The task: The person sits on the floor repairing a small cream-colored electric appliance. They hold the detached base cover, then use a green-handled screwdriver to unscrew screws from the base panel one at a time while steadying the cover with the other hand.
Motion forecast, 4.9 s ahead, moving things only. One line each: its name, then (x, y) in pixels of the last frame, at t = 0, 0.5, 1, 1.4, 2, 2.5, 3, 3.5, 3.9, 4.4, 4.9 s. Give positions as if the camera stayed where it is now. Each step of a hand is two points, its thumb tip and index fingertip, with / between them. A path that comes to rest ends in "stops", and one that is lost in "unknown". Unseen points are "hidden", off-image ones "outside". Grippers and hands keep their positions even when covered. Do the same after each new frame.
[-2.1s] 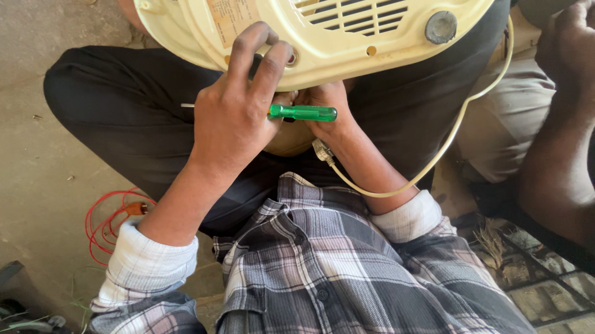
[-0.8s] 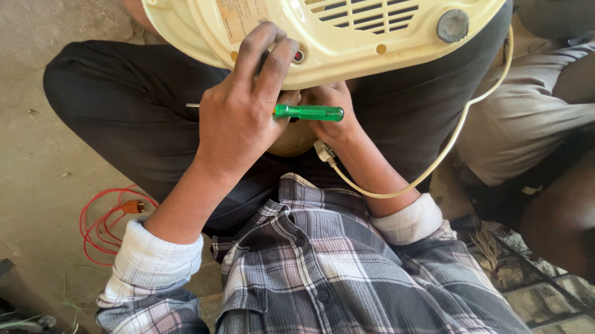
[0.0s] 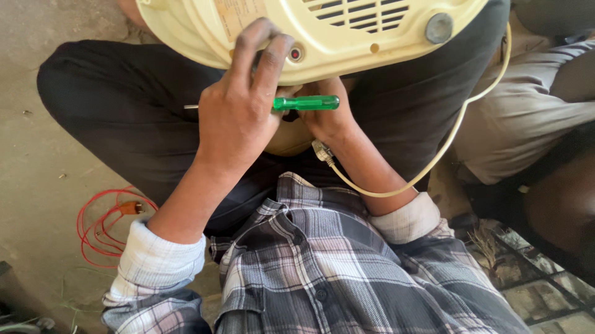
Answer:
green-handled screwdriver: (276, 104) (286, 26) (296, 16) (285, 24) (303, 43) (314, 36) (269, 9) (276, 9) (274, 9) (265, 15) (274, 19)
left hand: (285, 81)/(282, 41) (291, 49)/(305, 33) (299, 27)/(308, 14) (285, 38)/(298, 27) (319, 56)/(323, 26) (319, 39)/(326, 17) (282, 15)/(286, 2) outside outside outside (267, 2)/outside
right hand: (315, 58)/(290, 53) (307, 58)/(284, 57) (301, 58)/(286, 51) (302, 54)/(285, 52) (304, 52)/(286, 46) (301, 57)/(288, 42) (303, 74)/(286, 64) (297, 72)/(286, 71) (299, 68)/(284, 76) (301, 74)/(283, 73) (288, 80)/(280, 74)

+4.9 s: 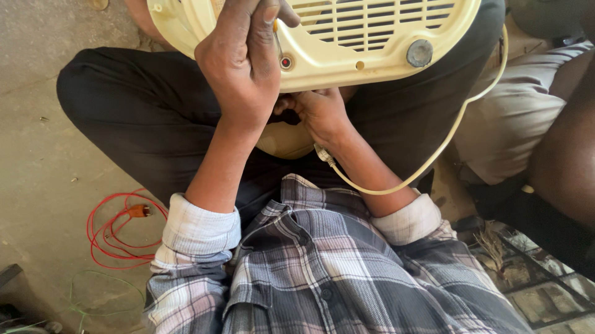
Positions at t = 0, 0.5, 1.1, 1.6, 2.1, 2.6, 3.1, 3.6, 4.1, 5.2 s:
green-handled screwdriver: (274, 20) (243, 40) (247, 17) (249, 9) (247, 1) (244, 18) outside outside outside (245, 41)
cream appliance base cover with vents: (314, 29) (324, 24) stops
left hand: (268, 5)/outside (262, 44)/(257, 26) (264, 30)/(252, 8) (262, 20)/outside (258, 17)/outside (257, 31)/(256, 15) (257, 14)/outside (247, 11)/outside (254, 8)/outside (261, 47)/(260, 34)
right hand: (290, 83)/(283, 78) (292, 84)/(295, 66) (294, 83)/(298, 64) (295, 81)/(299, 65) (297, 83)/(302, 56) (294, 82)/(299, 61) (300, 79)/(293, 79) (312, 71)/(281, 89) (317, 72)/(279, 89) (317, 73)/(278, 86)

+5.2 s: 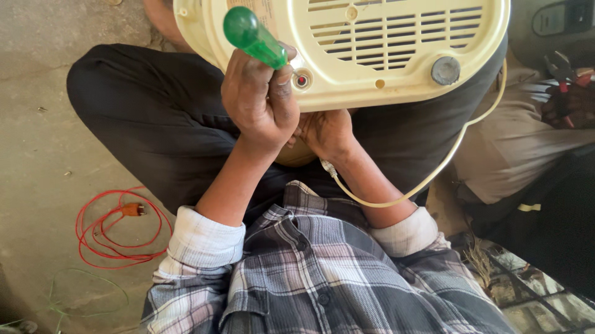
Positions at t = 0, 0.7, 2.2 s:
green-handled screwdriver: (271, 54) (267, 49) (296, 33)
left hand: (286, 61)/(287, 48) (282, 57)/(280, 46) (301, 48)/(300, 34)
right hand: (327, 87)/(288, 96) (325, 85)/(288, 105) (313, 84)/(288, 100)

